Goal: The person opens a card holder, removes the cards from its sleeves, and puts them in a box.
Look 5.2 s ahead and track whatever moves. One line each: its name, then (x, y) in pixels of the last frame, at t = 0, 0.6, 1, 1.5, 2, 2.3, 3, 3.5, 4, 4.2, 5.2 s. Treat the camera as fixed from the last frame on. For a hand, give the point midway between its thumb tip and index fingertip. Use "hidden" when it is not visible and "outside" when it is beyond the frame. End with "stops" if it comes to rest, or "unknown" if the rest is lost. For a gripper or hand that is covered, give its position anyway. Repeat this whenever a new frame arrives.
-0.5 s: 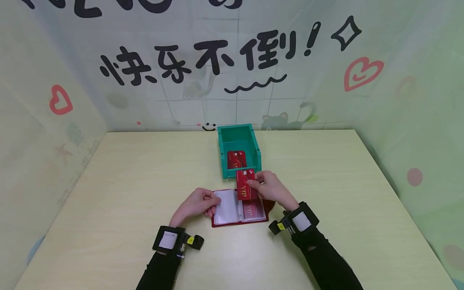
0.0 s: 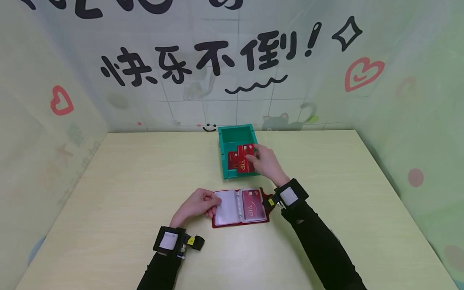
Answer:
red VIP card: (246, 159) (237, 155) (234, 159) (232, 161) (239, 160) stops
left hand: (217, 203) (217, 202) (217, 202) (217, 203) (215, 201) (215, 199) (236, 196) stops
right hand: (244, 152) (235, 148) (234, 156) (233, 157) (243, 184) (251, 194) (249, 198) stops

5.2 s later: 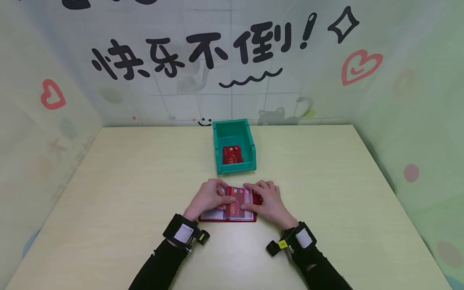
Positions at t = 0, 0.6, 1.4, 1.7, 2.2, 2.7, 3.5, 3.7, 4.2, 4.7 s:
red VIP card: (235, 202) (224, 199) (232, 152) (233, 147) (238, 154) (234, 154) hidden hidden hidden (225, 157)
left hand: (228, 191) (221, 186) (228, 142) (229, 138) (233, 147) (232, 142) (235, 150) (234, 150) (234, 159) (231, 183)

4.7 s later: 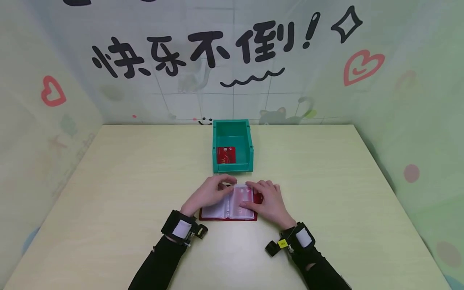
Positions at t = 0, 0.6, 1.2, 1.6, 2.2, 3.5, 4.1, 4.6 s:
left hand: (232, 183) (222, 189) (229, 190) stops

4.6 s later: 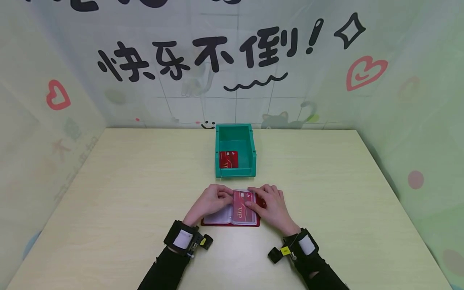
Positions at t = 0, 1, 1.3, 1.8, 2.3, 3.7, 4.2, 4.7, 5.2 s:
red VIP card: (243, 206) (243, 206) (242, 206) (243, 207) (242, 206) (220, 198) (227, 164) (230, 151) (232, 156)
left hand: (231, 195) (232, 196) (232, 197) (233, 197) (231, 195) (216, 183) (223, 154) (230, 140) (232, 145)

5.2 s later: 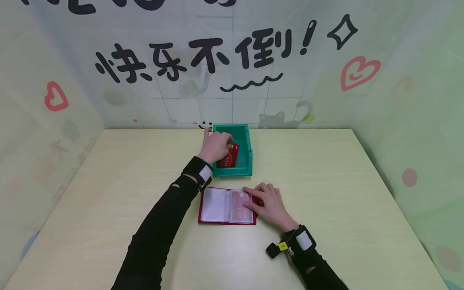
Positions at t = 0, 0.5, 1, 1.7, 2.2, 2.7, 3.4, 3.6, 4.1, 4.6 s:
left hand: (229, 145) (223, 149) (223, 151) (239, 176) (233, 188) (229, 182) (220, 192) (224, 193) (229, 190) (229, 190)

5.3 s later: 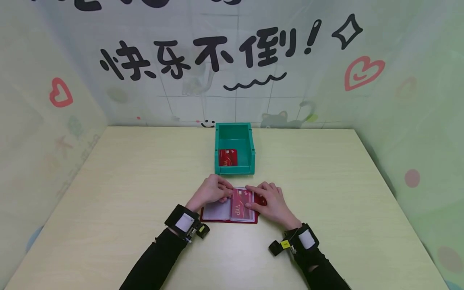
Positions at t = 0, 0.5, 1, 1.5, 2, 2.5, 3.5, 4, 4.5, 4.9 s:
red VIP card: (241, 204) (241, 203) (237, 203) (235, 204) (231, 203) (225, 202) (227, 163) (231, 149) (235, 156) (234, 158)
left hand: (230, 189) (232, 190) (231, 190) (231, 190) (229, 190) (226, 189) (227, 151) (228, 138) (232, 147) (229, 150)

